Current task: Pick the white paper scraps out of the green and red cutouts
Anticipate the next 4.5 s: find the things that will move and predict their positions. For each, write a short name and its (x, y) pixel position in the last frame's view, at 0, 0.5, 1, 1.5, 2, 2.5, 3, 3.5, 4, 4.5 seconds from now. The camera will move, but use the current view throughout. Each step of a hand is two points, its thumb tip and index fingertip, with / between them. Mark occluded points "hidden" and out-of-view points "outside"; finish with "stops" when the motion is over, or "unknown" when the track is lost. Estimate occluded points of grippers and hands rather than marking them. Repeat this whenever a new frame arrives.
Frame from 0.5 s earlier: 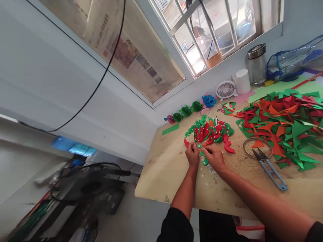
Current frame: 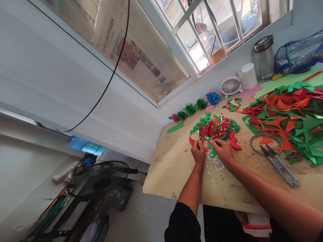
green and red paper cutout chain with white dots: (208, 146) (211, 144) (209, 146) (210, 146) (208, 146) (203, 144) (201, 142) (203, 141) stops
left hand: (200, 142)/(203, 145) (202, 148)/(204, 145) (209, 151)/(208, 144) (207, 146)/(208, 143) (206, 146)/(208, 149) (201, 144)/(204, 146) (199, 144)/(202, 145) (202, 147)/(205, 147) (204, 148)/(206, 148) (204, 149)/(206, 149)
right hand: (209, 142)/(210, 146) (210, 139)/(210, 141) (207, 142)/(210, 145) (208, 141)/(210, 143) (207, 141)/(209, 144) (203, 144)/(206, 143) (207, 143)/(209, 143) (206, 147)/(206, 148) (207, 147)/(208, 149) (208, 147)/(209, 149)

